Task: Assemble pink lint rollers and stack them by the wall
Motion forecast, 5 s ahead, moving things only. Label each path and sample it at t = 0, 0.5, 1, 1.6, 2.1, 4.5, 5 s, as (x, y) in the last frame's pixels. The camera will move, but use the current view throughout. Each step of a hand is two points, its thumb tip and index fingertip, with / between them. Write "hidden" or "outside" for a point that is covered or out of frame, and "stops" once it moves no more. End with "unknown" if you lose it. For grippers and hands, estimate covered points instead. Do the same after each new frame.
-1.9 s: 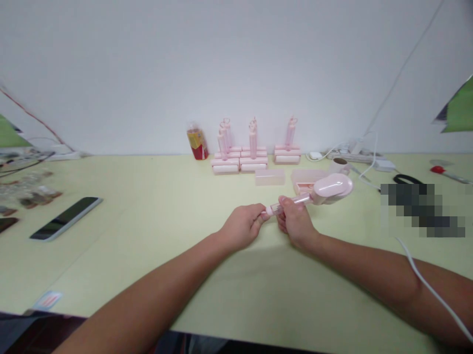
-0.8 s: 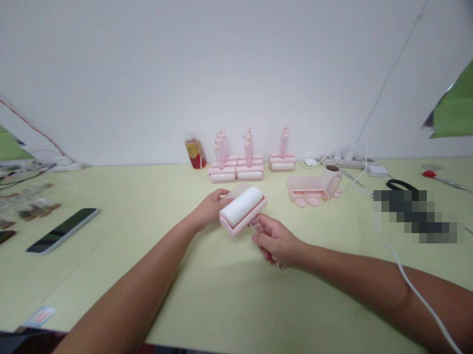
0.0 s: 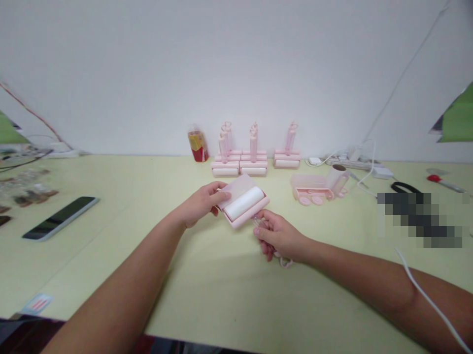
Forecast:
pink lint roller: (248, 209) (249, 210) (251, 209) (251, 199) (251, 198) hidden (280, 163)
translucent pink roller cover: (236, 188) (242, 197) (248, 197) hidden hidden hidden hidden
left hand: (232, 195)/(233, 194) (237, 203)/(239, 198) (242, 208)/(244, 201) (244, 209)/(241, 191) (248, 207)/(245, 190) (252, 219)/(252, 214) (253, 218)/(252, 214)
right hand: (252, 232)/(251, 223) (252, 232)/(250, 223) (253, 227)/(255, 222) (266, 207)/(263, 213) (263, 195)/(265, 191) unknown

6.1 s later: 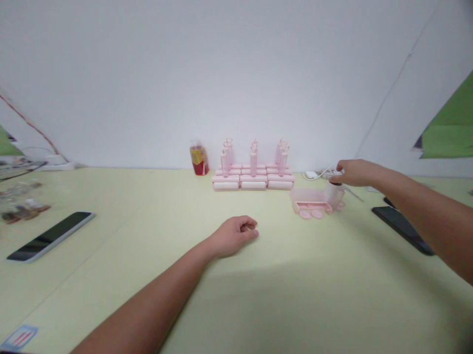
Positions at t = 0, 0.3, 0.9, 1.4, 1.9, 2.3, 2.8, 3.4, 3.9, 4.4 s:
white adhesive roll: (333, 192) (334, 191) (328, 157) (250, 213) (256, 228) (262, 231) stops
round pink end cap: (305, 214) (305, 214) (305, 214) (302, 220) (299, 226) (296, 232) (296, 235) (296, 235) (295, 233) (294, 230)
pink roller frame: (313, 206) (313, 206) (313, 206) (313, 206) (313, 206) (313, 206) (304, 206) hidden hidden (288, 213)
translucent pink roller cover: (307, 196) (307, 196) (307, 196) (307, 196) (307, 196) (307, 196) (298, 195) (287, 198) (268, 201) (280, 200)
left hand: (260, 233)/(257, 230) (258, 234)/(256, 231) (260, 229)/(259, 225) (248, 208)/(250, 208) (266, 230)/(262, 223) (271, 241)/(265, 232) (270, 240)/(264, 233) stops
right hand: (330, 180)/(337, 175) (332, 179)/(341, 177) (343, 148)/(348, 141) (303, 211)/(305, 214) (305, 224)/(303, 214) (297, 234)/(296, 234) (298, 209)/(299, 198) (284, 205)/(288, 191) (261, 207)/(267, 193) (294, 230)/(298, 232)

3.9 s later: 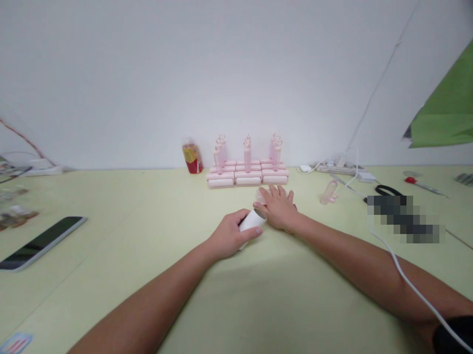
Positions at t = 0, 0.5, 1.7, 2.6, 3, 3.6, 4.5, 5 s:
white adhesive roll: (252, 222) (252, 224) (257, 236) (258, 236) (255, 226) (246, 228) (244, 216) (246, 217)
round pink end cap: (287, 226) (286, 224) (274, 231) (273, 233) (268, 219) hidden hidden hidden
round pink end cap: (310, 206) (310, 206) (310, 206) (310, 206) hidden hidden (283, 226) (284, 231)
translucent pink roller cover: (261, 197) (273, 195) stops
left hand: (261, 231)/(257, 224) (262, 232)/(258, 225) (268, 251)/(267, 237) (270, 251)/(268, 237) (266, 236)/(263, 226) (257, 220)/(251, 204) (234, 204)/(237, 204) (236, 205)/(240, 206)
right hand: (254, 203)/(260, 188) (287, 224)/(291, 225) (276, 243)/(269, 229) (275, 243)/(268, 223) (278, 243)/(279, 203) (283, 233)/(280, 220) (285, 230)/(278, 228) (283, 235)/(274, 229)

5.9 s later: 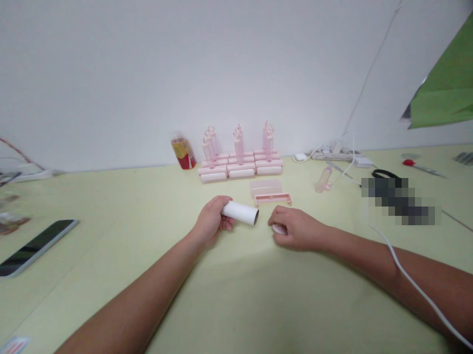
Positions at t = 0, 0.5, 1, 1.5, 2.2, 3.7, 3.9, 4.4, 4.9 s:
white adhesive roll: (240, 212) (240, 213) (241, 213) (241, 212) (248, 217) (242, 206) (242, 206) (240, 203) (238, 203)
round pink end cap: (279, 229) (279, 233) (272, 232) (273, 225) (270, 218) (260, 204) (259, 204) (258, 201) (257, 201)
left hand: (229, 200)/(232, 200) (230, 201)/(232, 201) (231, 201)/(233, 202) (231, 201)/(233, 202) (239, 206)/(239, 208) (234, 199)/(236, 200) (234, 199)/(235, 199) (234, 199)/(232, 196) (230, 200)/(229, 196)
right hand: (278, 234)/(272, 230) (282, 240)/(276, 237) (273, 244)/(270, 234) (274, 231)/(267, 222) (271, 226)/(271, 211) (274, 232)/(266, 214) (274, 231)/(266, 215) (273, 239)/(260, 215) (314, 173)/(311, 163)

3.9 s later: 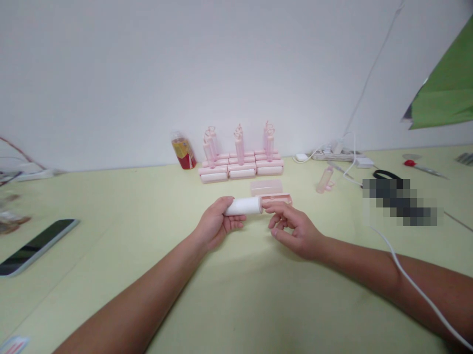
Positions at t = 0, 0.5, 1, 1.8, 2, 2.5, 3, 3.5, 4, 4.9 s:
white adhesive roll: (242, 206) (241, 203) (239, 204) (238, 205) (239, 205) (240, 209) (251, 222) (257, 231) stops
round pink end cap: (260, 205) (258, 201) (257, 202) (256, 207) (256, 209) (256, 218) hidden hidden hidden hidden
pink roller frame: (276, 198) (276, 198) (276, 198) (274, 200) (274, 205) (273, 213) (278, 241) (280, 245) (280, 247) (269, 243)
left hand: (234, 200)/(236, 200) (234, 200)/(233, 196) (231, 201)/(229, 197) (230, 198)/(227, 199) (231, 199)/(228, 200) (231, 198)/(231, 197) (245, 206)/(247, 203) (256, 212)/(258, 210) (258, 214)/(261, 213) (267, 235)/(264, 205)
right hand: (275, 231)/(267, 215) (274, 240)/(261, 216) (315, 174)/(312, 164) (292, 213)/(284, 202) (294, 212)/(286, 204) (290, 205)/(282, 198) (281, 211)/(272, 214) (278, 215)/(273, 217) (277, 214)/(272, 218) (273, 221)/(267, 220)

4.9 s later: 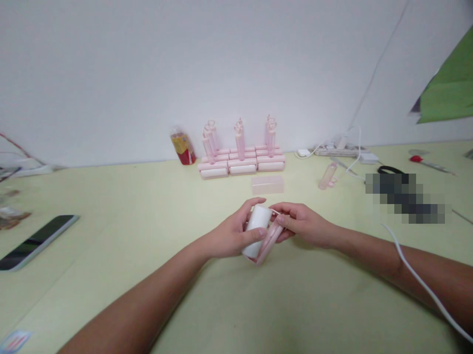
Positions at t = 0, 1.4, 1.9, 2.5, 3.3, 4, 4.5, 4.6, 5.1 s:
white adhesive roll: (256, 228) (264, 229) (263, 231) (266, 231) (265, 224) (262, 219) (263, 204) (264, 204) (261, 210)
pink roller frame: (270, 241) (281, 224) (280, 222) (284, 221) (282, 215) (275, 215) (267, 217) (267, 216) (264, 223)
left hand: (267, 233)/(264, 201) (271, 246)/(272, 215) (265, 240)/(274, 220) (269, 242)/(272, 218) (265, 237)/(258, 220) (266, 233)/(262, 211) (258, 219)/(252, 193) (257, 219)/(253, 197) (228, 190)/(220, 184)
right hand: (274, 218)/(267, 217) (276, 233)/(280, 234) (277, 232)/(278, 232) (278, 231)/(284, 231) (275, 223)/(278, 222) (273, 229)/(270, 214) (280, 207)/(273, 200) (281, 208)/(274, 198) (280, 218)/(278, 188)

